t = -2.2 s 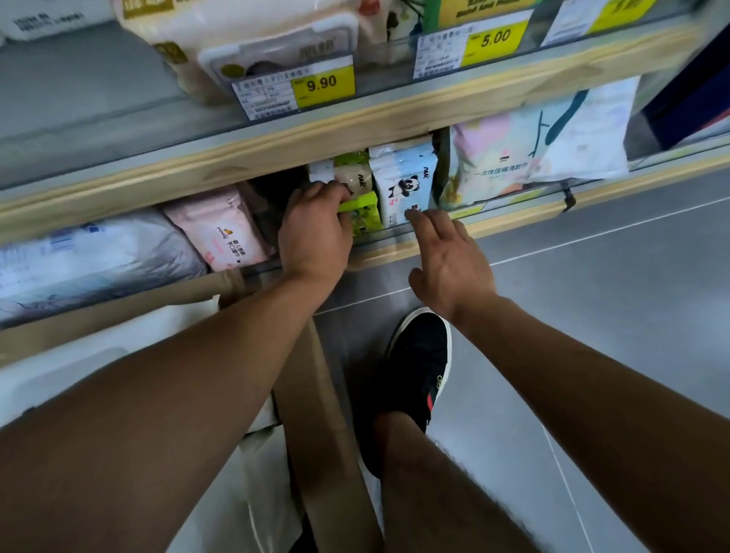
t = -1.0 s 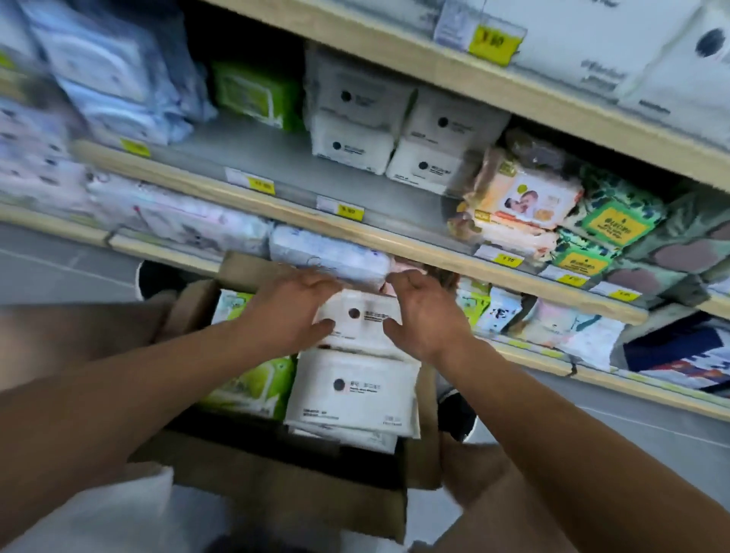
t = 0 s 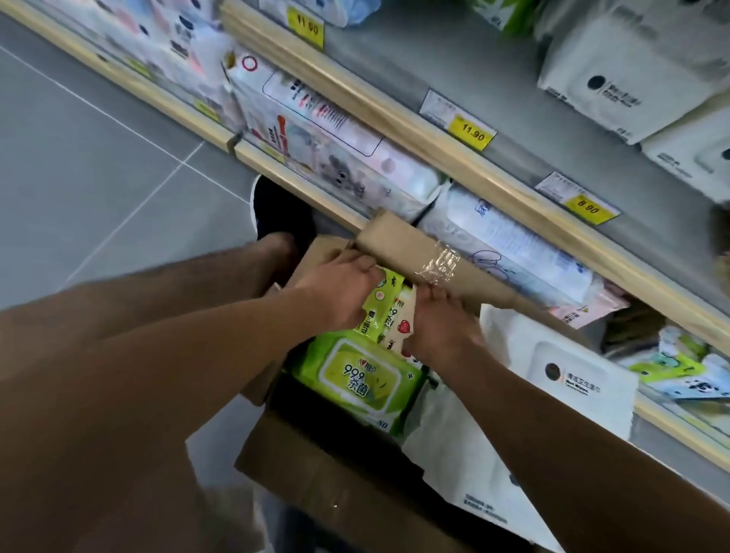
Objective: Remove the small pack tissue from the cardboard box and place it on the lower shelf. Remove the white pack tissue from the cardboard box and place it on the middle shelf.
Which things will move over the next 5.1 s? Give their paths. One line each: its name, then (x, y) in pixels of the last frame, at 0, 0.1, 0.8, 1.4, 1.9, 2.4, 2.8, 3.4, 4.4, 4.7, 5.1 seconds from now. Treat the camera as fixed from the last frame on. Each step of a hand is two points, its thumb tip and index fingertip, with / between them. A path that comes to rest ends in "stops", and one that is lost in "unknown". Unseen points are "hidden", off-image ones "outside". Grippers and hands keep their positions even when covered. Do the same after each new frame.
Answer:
small green tissue pack: (380, 303) (381, 305) (369, 295) (570, 336) outside (675, 386) (668, 370) (656, 370) (681, 379) (670, 379) (670, 379)
small beige tissue pack: (400, 319) (399, 319) (420, 326) (724, 422) outside outside (692, 397) (707, 405) stops
left hand: (361, 315)/(378, 273) (359, 322)/(380, 267) (349, 296)/(352, 281) (591, 361)/(612, 341) outside (706, 395)/(713, 383) (688, 379)/(694, 367) (672, 372)/(679, 362) (694, 390)/(708, 361) outside (628, 499)/(628, 428)
right hand: (404, 342)/(424, 283) (405, 342)/(423, 287) (439, 336)/(433, 295) outside outside outside (720, 424)/(706, 410) (699, 432)/outside (717, 442)/outside outside (649, 527)/(680, 462)

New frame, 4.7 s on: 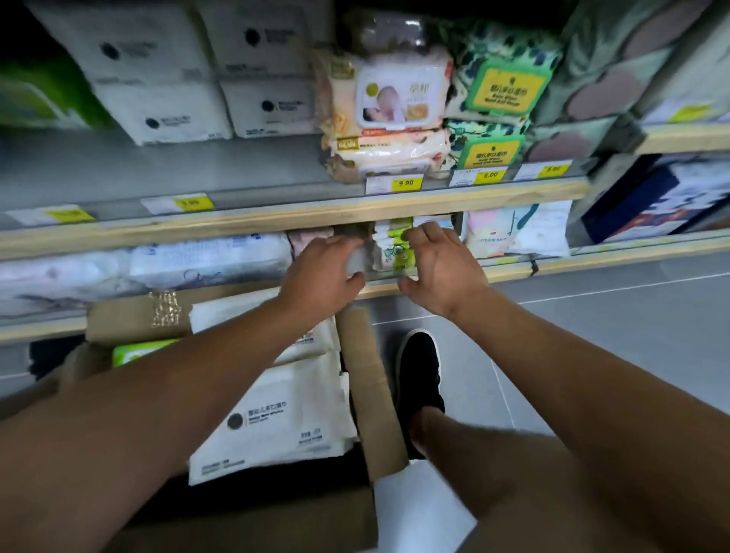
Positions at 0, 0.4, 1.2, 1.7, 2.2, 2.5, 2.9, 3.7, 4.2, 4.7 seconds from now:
white tissue pack: (271, 416) (271, 416) (263, 414) (272, 441) (286, 427) (304, 409) (307, 410) (297, 417) (280, 406) (226, 219)
white tissue pack: (265, 325) (265, 325) (265, 325) (265, 325) (265, 325) (267, 323) (271, 334) (252, 346) (150, 339) (41, 264)
left hand: (362, 273)/(360, 239) (228, 383)/(234, 333) (196, 442)/(179, 389) (213, 493)/(202, 418) (192, 492)/(194, 410) (222, 366)/(217, 315) (263, 377)/(249, 304) (242, 389)/(238, 323) (140, 394)/(126, 298) (40, 314)/outside
right hand: (402, 278)/(406, 235) (280, 387)/(283, 327) (230, 447)/(225, 380) (230, 492)/(235, 404) (255, 492)/(242, 392) (277, 462)/(265, 374) (284, 456)/(270, 371) (282, 454)/(256, 376) (257, 448)/(254, 359) (196, 257)/(226, 169)

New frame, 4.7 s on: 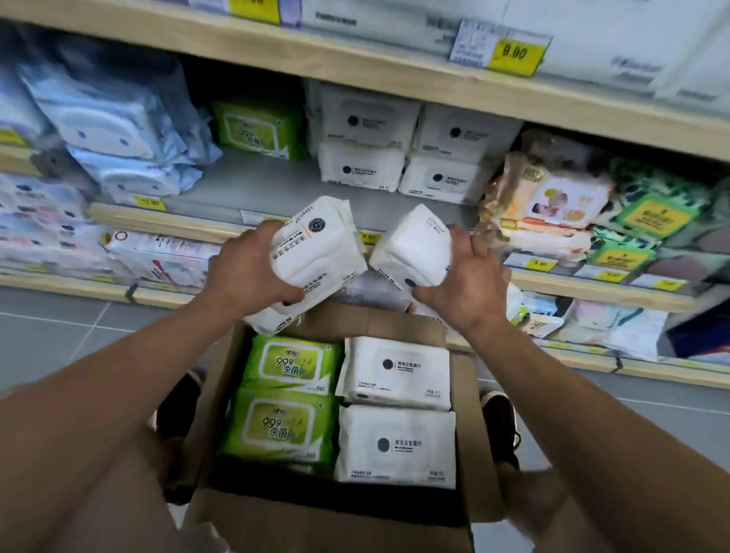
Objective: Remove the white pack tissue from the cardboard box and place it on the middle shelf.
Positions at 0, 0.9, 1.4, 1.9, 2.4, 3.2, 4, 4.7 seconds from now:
white tissue pack: (443, 265) (447, 194) (444, 192) (446, 193) (449, 194) (435, 204) stops
white tissue pack: (303, 262) (302, 202) (332, 205) (357, 173) (357, 174) (356, 192) stops
white tissue pack: (397, 446) (397, 446) (397, 446) (397, 446) (397, 446) (397, 446) (405, 471) (414, 439)
left hand: (306, 299)/(285, 231) (299, 235)/(286, 172) (327, 238)/(317, 174) (358, 195)/(371, 140) (371, 197)/(381, 152) (361, 411)/(363, 357) (359, 490)/(376, 429) (378, 373)/(377, 334)
right hand: (411, 286)/(451, 229) (435, 203)/(438, 155) (430, 206)/(439, 159) (423, 203)/(437, 152) (416, 223)/(429, 171) (395, 425)/(402, 366) (408, 494)/(400, 417) (413, 477)/(410, 411)

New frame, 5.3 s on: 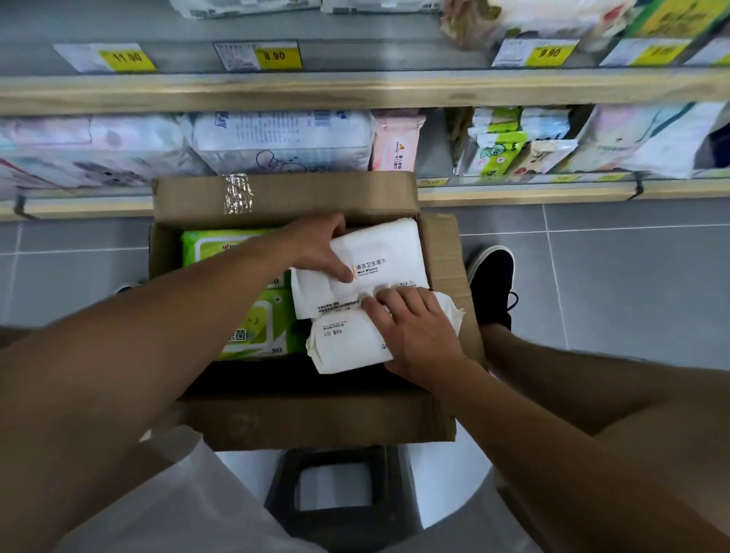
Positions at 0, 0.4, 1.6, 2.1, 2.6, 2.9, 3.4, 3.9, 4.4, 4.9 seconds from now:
white tissue pack: (382, 331) (379, 324) outside outside outside outside outside outside outside outside
white tissue pack: (359, 266) (355, 257) (106, 25) outside outside outside outside outside outside outside
left hand: (352, 280)/(344, 238) (348, 292)/(344, 231) (118, 99)/outside outside outside outside outside outside outside (302, 267)/(293, 205)
right hand: (387, 359)/(372, 299) (387, 360)/(370, 295) outside outside outside outside outside outside (330, 7)/outside (342, 285)/(341, 223)

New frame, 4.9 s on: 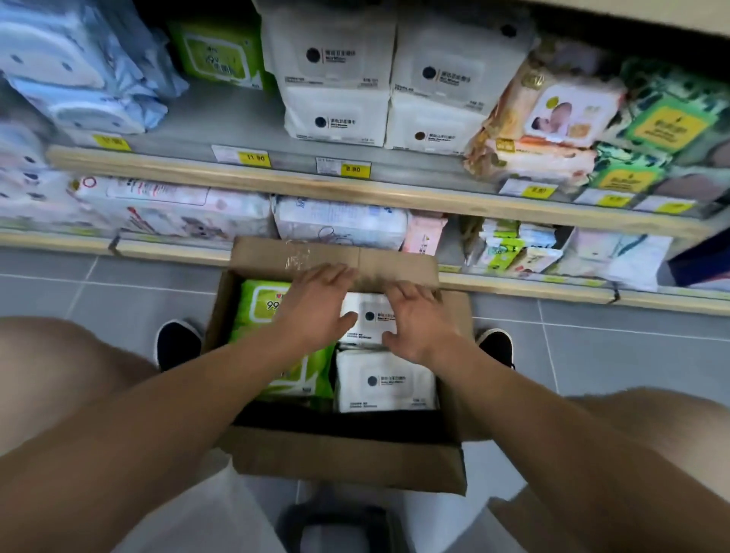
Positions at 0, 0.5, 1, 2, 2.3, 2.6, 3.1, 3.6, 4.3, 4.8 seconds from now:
white tissue pack: (386, 381) (386, 381) (381, 404) (381, 423) (383, 421) (387, 412) (405, 351) (430, 220) (433, 142) (438, 137)
white tissue pack: (379, 319) (379, 319) (379, 319) (386, 332) (389, 339) (381, 329) (331, 266) (260, 188) (277, 128) (312, 100)
left hand: (354, 313)/(354, 266) (362, 385)/(368, 343) (341, 409)/(354, 366) (378, 345)/(374, 310) (383, 367)/(393, 314) (376, 357)/(387, 300) (326, 305)/(321, 225) (265, 234)/(246, 138) (280, 168)/(265, 83) (323, 130)/(328, 55)
right hand: (382, 332)/(385, 285) (400, 387)/(396, 344) (392, 395)/(384, 349) (394, 424)/(386, 370) (396, 424)/(387, 368) (397, 424)/(390, 368) (404, 391)/(412, 331) (424, 258)/(446, 189) (443, 159)/(431, 105) (447, 155)/(435, 101)

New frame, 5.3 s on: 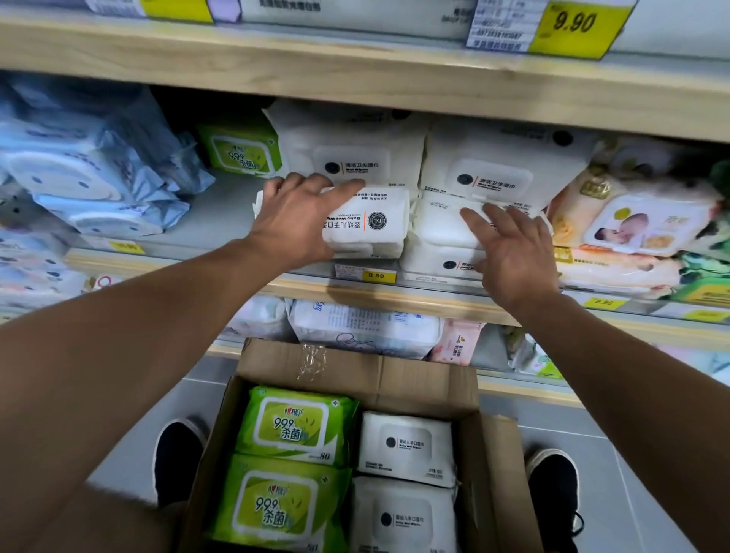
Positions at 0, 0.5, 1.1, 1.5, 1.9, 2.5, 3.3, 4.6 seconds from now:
white tissue pack: (404, 519) (404, 519) (404, 519) (404, 519) (404, 519) (406, 522) outside outside
white tissue pack: (406, 448) (406, 448) (406, 448) (406, 448) (406, 448) (406, 448) (410, 446) (409, 472)
left hand: (344, 253)/(356, 180) (341, 249)/(361, 192) (356, 281)/(355, 236) (374, 439)/(372, 387) (393, 523)/(401, 465) (380, 540)/(396, 485) (394, 468)/(396, 433) (403, 510)/(424, 439)
right hand: (484, 258)/(471, 205) (489, 264)/(471, 207) (430, 331)/(437, 270) (418, 475)/(422, 412) (432, 547)/(432, 482) (429, 552)/(426, 498) outside/(404, 515) outside/(389, 516)

